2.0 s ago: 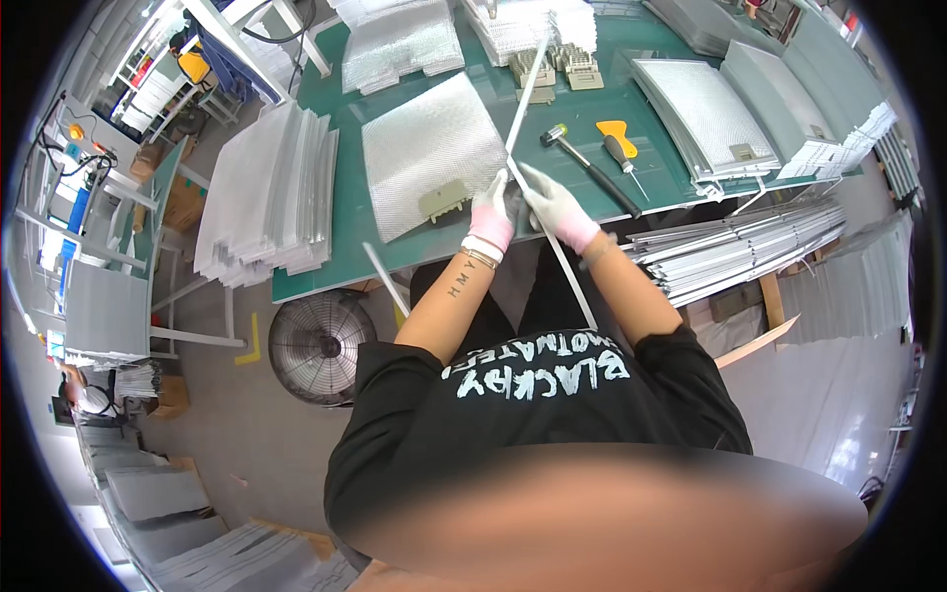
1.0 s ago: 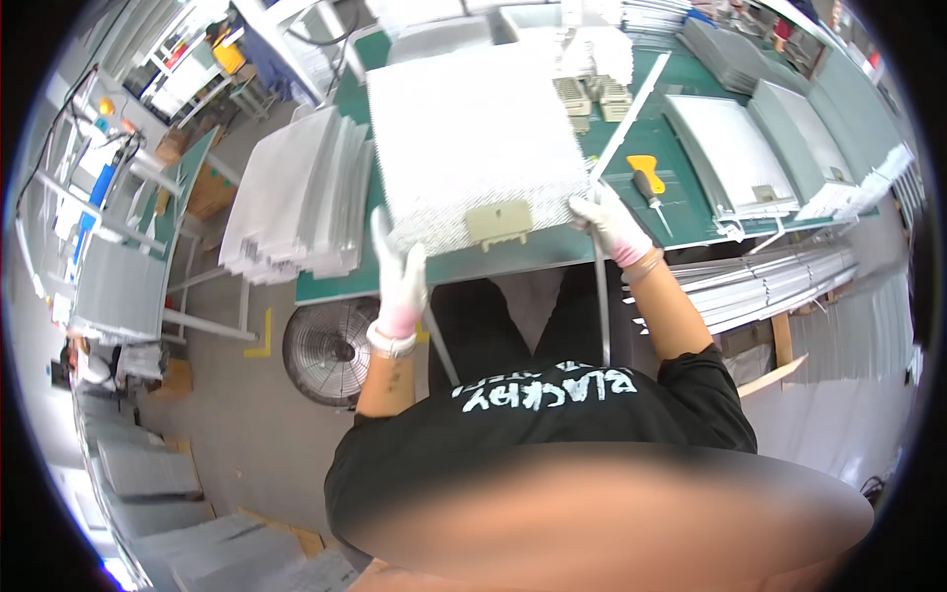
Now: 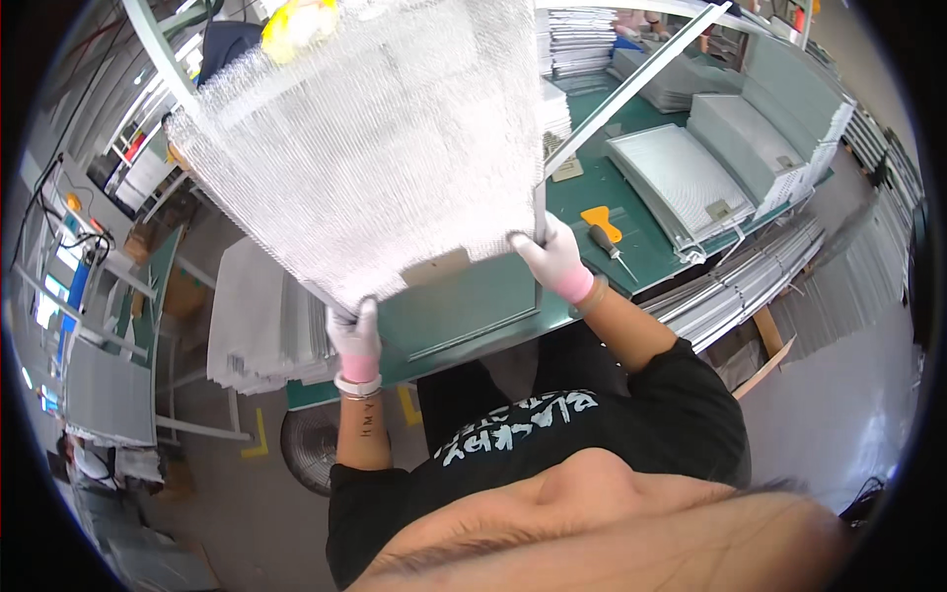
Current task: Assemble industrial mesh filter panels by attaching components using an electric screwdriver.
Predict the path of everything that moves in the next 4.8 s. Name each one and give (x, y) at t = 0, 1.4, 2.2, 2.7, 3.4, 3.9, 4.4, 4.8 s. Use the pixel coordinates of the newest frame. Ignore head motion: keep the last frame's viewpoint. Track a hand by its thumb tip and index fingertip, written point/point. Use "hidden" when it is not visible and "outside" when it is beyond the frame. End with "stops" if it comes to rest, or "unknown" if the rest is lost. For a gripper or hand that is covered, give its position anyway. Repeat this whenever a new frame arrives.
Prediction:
silver mesh filter panel with beige latch: (377, 148) (450, 267) (469, 354) (507, 405) (459, 334) (452, 289) (506, 401) (508, 401)
bent aluminium frame strip: (540, 222) (565, 218) (566, 281) (577, 327) (566, 257) (547, 227) (571, 314) (572, 313)
left hand: (370, 299)/(358, 286) (443, 339)/(379, 334) (365, 432)/(404, 402) (431, 380)/(432, 364) (333, 349)/(383, 325) (366, 339)/(369, 324) (438, 392)/(457, 359) (431, 380)/(446, 358)
right hand: (511, 238)/(509, 217) (508, 307)/(547, 248) (589, 286)/(575, 279) (628, 369)/(621, 357) (561, 256)/(572, 256) (559, 214)/(553, 215) (608, 348)/(607, 342) (606, 344)/(607, 340)

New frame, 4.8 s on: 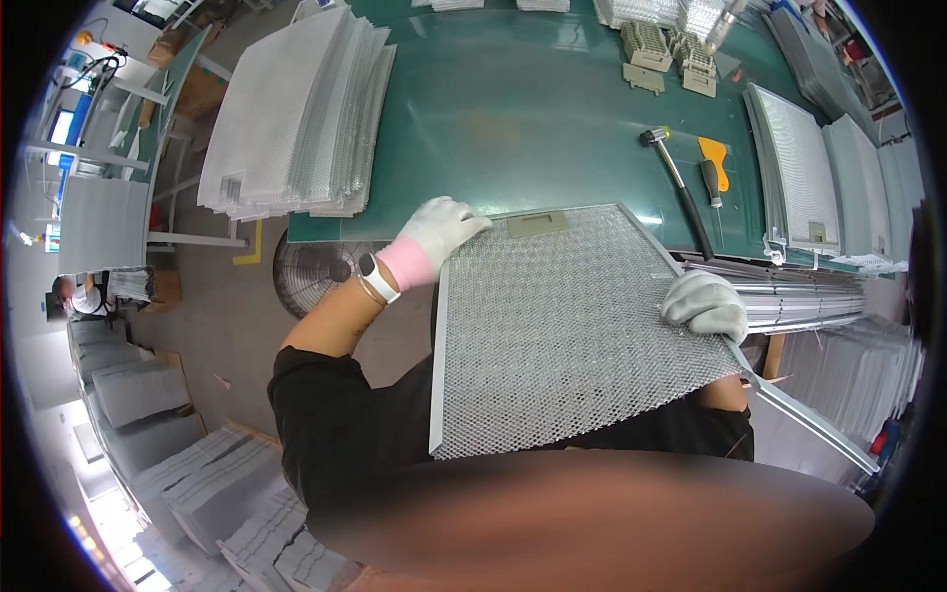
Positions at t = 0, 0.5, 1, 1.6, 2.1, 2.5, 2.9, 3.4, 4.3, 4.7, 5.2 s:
silver mesh filter panel with beige latch: (559, 329) (560, 178) (546, 146) (533, 123) (530, 104) (538, 115) (551, 124) (540, 138) (524, 166) (518, 140) (533, 145)
bent aluminium frame strip: (669, 262) (715, 173) (704, 158) (681, 122) (673, 105) (690, 126) (696, 137) (674, 175) (673, 205) (673, 188) (678, 183)
left hand: (466, 248)/(493, 228) (410, 209)/(403, 180) (387, 112)/(376, 113) (398, 75)/(375, 109) (482, 199)/(426, 167) (455, 201)/(434, 161) (391, 86)/(375, 103) (392, 91)/(383, 98) (407, 98)/(311, 77) (382, 67)/(343, 51) (389, 76)/(351, 54)
right hand: (699, 336)/(696, 325) (714, 142)/(706, 113) (659, 129)/(703, 98) (561, 193)/(645, 135) (555, 180)/(640, 132) (562, 189)/(647, 153) (606, 171)/(704, 150) (683, 97)/(750, 43) (604, 101)/(523, 55) (603, 76)/(523, 36) (594, 82)/(531, 44)

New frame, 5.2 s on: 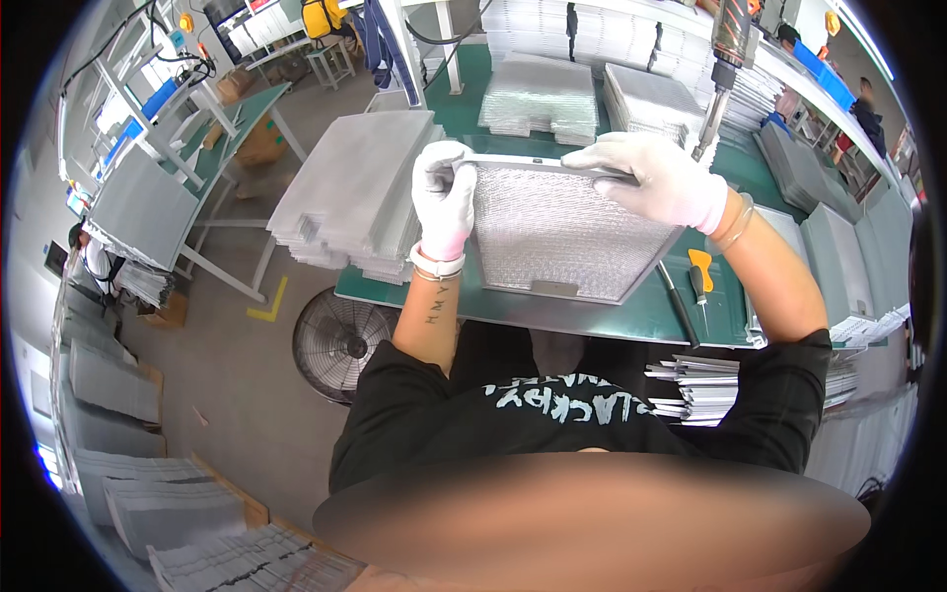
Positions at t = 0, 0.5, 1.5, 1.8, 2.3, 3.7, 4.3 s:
silver mesh filter panel with beige latch: (565, 229) (564, 178) (573, 205) (572, 202) (575, 201) (570, 198) (550, 188)
bent aluminium frame strip: (660, 255) (623, 226) (582, 163) (583, 158) (585, 157) (580, 160) (507, 156)
small mallet with black handle: (673, 293) (667, 287) (828, 246) (791, 251) (703, 285) (679, 282) (679, 282)
orange electric screwdriver with grey screw feeder: (728, 52) (728, 52) (728, 52) (728, 52) (728, 52) (738, 113) (694, 135)
left hand: (473, 169)/(454, 145) (499, 118)/(505, 88) (688, 226)/(688, 171) (687, 222)/(686, 166) (691, 224)/(693, 175) (687, 226)/(682, 219) (677, 242)/(676, 232)
right hand: (607, 187)/(572, 160) (670, 314)/(679, 294) (798, 295)/(816, 252) (767, 305)/(773, 263) (711, 322)/(709, 281) (753, 76)/(733, 81) (749, 98)/(705, 54)

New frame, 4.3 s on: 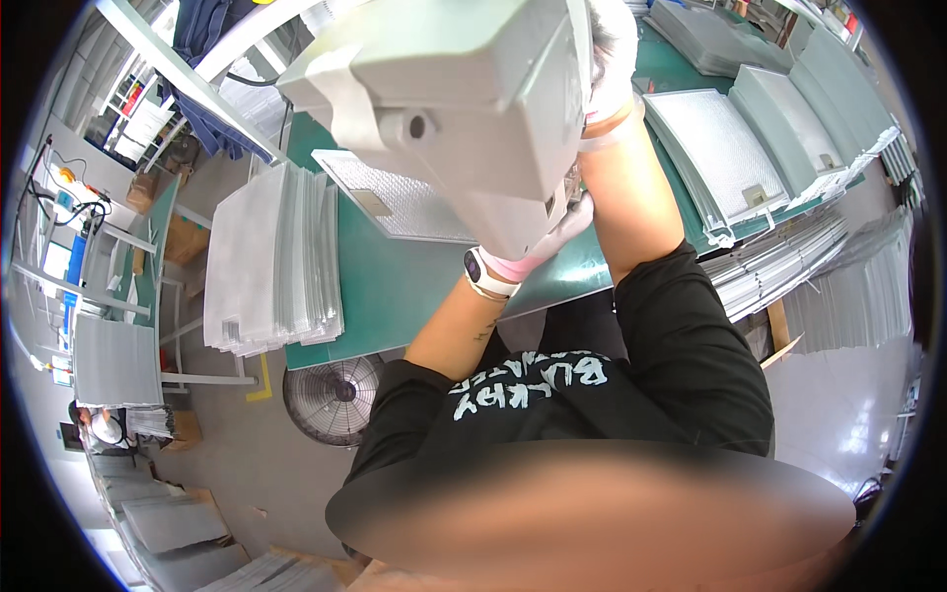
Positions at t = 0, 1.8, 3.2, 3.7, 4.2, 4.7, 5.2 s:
silver mesh filter panel with beige latch: (407, 204) (550, 345) (568, 353) (535, 347) (492, 259) (514, 265) (509, 252)
bent aluminium frame strip: (348, 195) (563, 307) (578, 336) (542, 303) (598, 226) (621, 242) (598, 242)
orange electric screwdriver with grey screw feeder: (488, 104) (507, 211) (513, 230) (555, 92) (562, 88) (569, 83) (575, 79)
left hand: (576, 194)/(569, 185) (530, 333)/(514, 317) (543, 340)/(543, 313) (519, 319)/(500, 309) (483, 117)/(454, 115) (524, 125)/(496, 113) (522, 160)/(494, 149)
right hand: outside (640, 167)/(577, 50) (540, 258)/(480, 173) outside unknown

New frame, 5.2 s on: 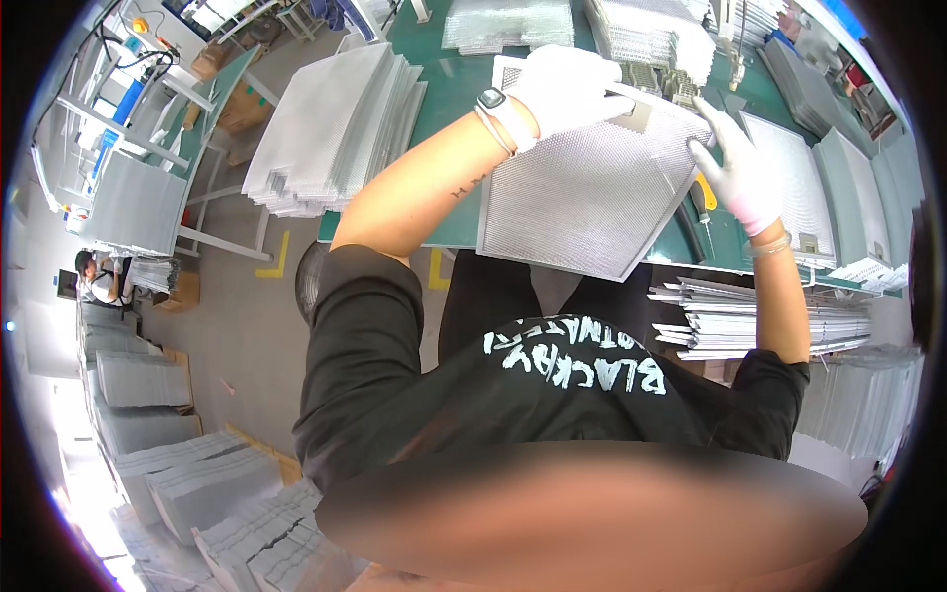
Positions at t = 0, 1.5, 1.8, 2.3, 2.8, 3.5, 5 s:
silver mesh filter panel with beige latch: (584, 185) (553, 159) (509, 110) (522, 117) (525, 117) (523, 149) (789, 183)
bent aluminium frame strip: (669, 207) (614, 126) (508, 73) (525, 78) (535, 78) (521, 89) (826, 189)
small mallet with black handle: (687, 229) (687, 229) (687, 229) (683, 197) (735, 200) (668, 203) (670, 204)
thin notched mesh sheet: hidden hidden hidden hidden hidden (357, 113) (394, 62)
left hand: (626, 105)/(602, 87) (530, 49)/(505, 42) (650, 197)/(660, 133) (672, 171)/(673, 102) (671, 169)/(657, 92) (563, 179)/(576, 154) (348, 198)/(331, 143)
right hand: (695, 148)/(698, 102) (615, 237)/(608, 216) (630, 213)/(636, 192) (683, 219)/(680, 191) (769, 265)/(781, 207) (667, 229)/(677, 197) (723, 215)/(734, 195)

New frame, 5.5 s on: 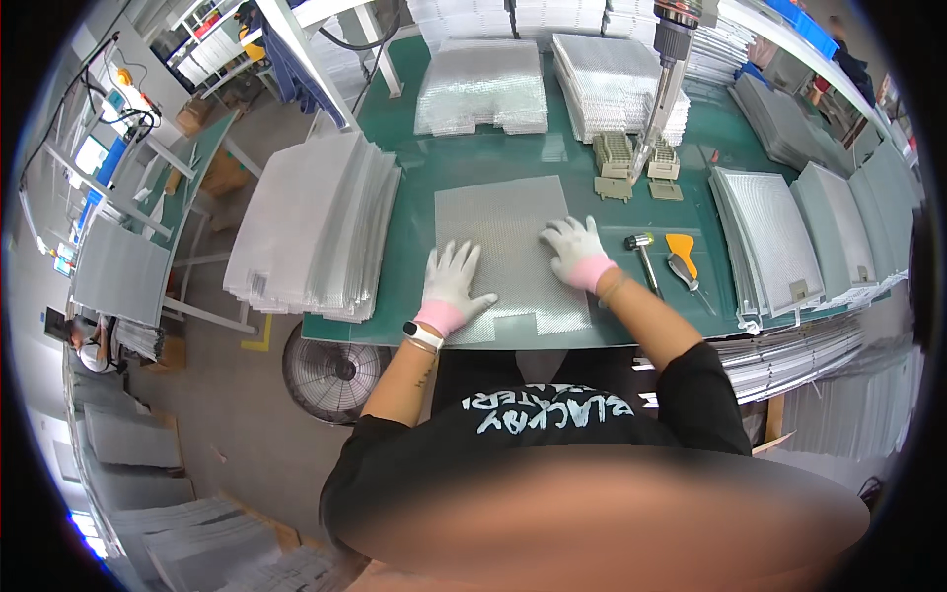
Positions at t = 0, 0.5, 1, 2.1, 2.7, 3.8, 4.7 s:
thin notched mesh sheet: (482, 80) (471, 80) (486, 83) (513, 117) (480, 92) (480, 100) (506, 136)
thin notched mesh sheet: hidden hidden hidden (520, 115) (486, 92) (488, 98) (645, 180)
left hand: (498, 291)/(480, 246) (497, 293)/(481, 249) (498, 288)/(482, 246) (440, 241)/(447, 221) (406, 209)/(411, 198) (400, 250)/(420, 238) (455, 144)/(442, 128)
right hand: (555, 249)/(548, 230) (525, 85)/(530, 62) (548, 93)/(550, 81) (595, 148)/(595, 125) (537, 93)/(534, 71) (560, 103)/(558, 83) (692, 214)/(696, 189)

